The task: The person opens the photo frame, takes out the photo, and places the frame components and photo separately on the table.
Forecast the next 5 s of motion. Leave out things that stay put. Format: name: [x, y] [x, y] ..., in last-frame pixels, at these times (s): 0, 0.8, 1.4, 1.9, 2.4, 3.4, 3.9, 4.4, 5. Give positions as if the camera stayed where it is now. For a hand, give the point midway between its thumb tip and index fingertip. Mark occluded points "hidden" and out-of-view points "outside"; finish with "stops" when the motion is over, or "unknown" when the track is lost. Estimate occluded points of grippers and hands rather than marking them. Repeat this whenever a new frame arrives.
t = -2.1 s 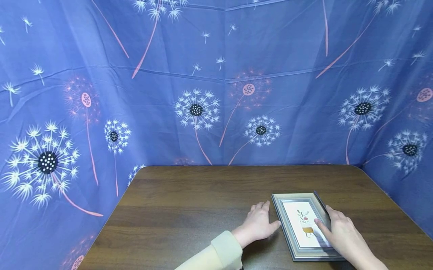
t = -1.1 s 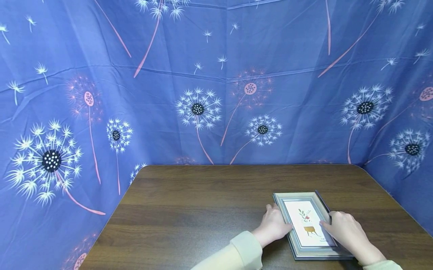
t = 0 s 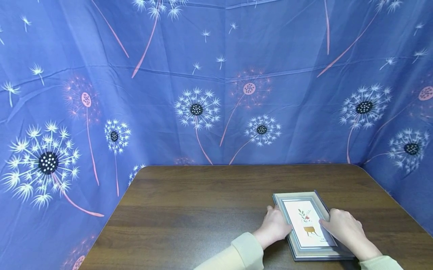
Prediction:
photo frame: [307, 224] [308, 221] [307, 221] [305, 220] [302, 219] [297, 219] [295, 222] stops
right hand: [334, 225] [335, 215] [335, 211] [329, 209] [324, 207] [311, 204] [306, 203] [302, 203] [298, 203]

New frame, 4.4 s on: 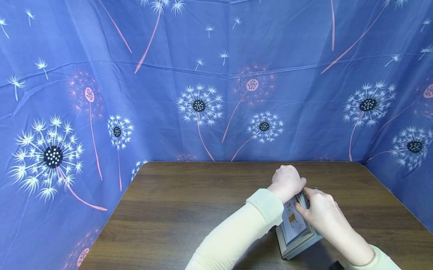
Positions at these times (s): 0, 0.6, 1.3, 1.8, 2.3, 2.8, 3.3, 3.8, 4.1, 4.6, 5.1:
photo frame: [295, 219] [294, 219] [289, 217] [284, 216] [281, 215] [277, 212] [275, 211] [272, 211] [269, 210] [265, 209] [262, 208]
left hand: [305, 184] [304, 184] [296, 182] [290, 181] [284, 180] [278, 178] [273, 175] [268, 176] [262, 175] [259, 172] [252, 173]
right hand: [304, 200] [301, 200] [309, 196] [304, 204] [296, 207] [290, 208] [281, 214] [280, 214] [280, 213] [281, 209] [284, 206]

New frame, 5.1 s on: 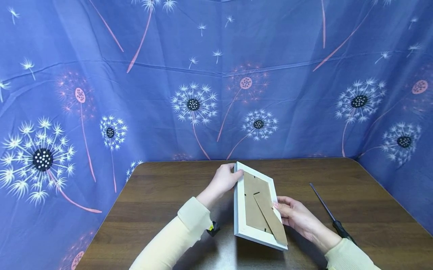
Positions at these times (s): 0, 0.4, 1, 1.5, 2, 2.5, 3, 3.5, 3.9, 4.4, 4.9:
photo frame: [258, 205] [255, 207] [249, 212] [244, 216] [244, 219] stops
left hand: [247, 171] [241, 176] [234, 181] [227, 189] [226, 194] [227, 196] [229, 197] [230, 200] [230, 201] [229, 202] [228, 205]
right hand: [279, 203] [277, 204] [272, 206] [267, 209] [266, 211] [267, 212] [267, 213] [266, 213] [266, 214] [265, 216] [277, 216]

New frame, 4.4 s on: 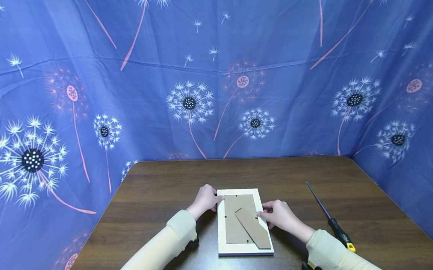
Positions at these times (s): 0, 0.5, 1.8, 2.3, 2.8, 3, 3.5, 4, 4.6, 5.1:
screwdriver with black and yellow handle: [329, 218] [329, 218] [329, 218] [329, 218] [328, 218] [328, 218] [328, 218] [327, 216] [324, 211] [317, 205]
right hand: [262, 215] [274, 215] [322, 211] [332, 216] [338, 224] [338, 225] [337, 225] [336, 222] [332, 213] [326, 208]

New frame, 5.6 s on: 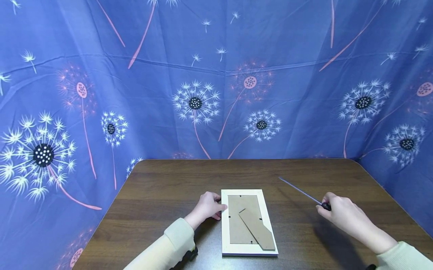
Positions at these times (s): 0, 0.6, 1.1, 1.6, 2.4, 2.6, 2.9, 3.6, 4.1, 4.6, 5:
screwdriver with black and yellow handle: [323, 205] [318, 203] [309, 198] [301, 198] [289, 202] [286, 204] [284, 207] [282, 211] stops
right hand: [327, 209] [330, 212] [319, 206] [313, 205] [301, 207] [300, 209] [297, 211] [293, 216] stops

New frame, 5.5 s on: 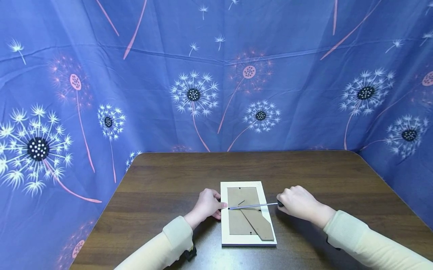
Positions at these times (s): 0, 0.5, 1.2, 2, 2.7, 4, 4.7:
screwdriver with black and yellow handle: [278, 203] [277, 204] [275, 200] [264, 191] [251, 187] hidden [232, 196]
right hand: [289, 207] [289, 207] [288, 203] [278, 192] [262, 178] [225, 179] [239, 181]

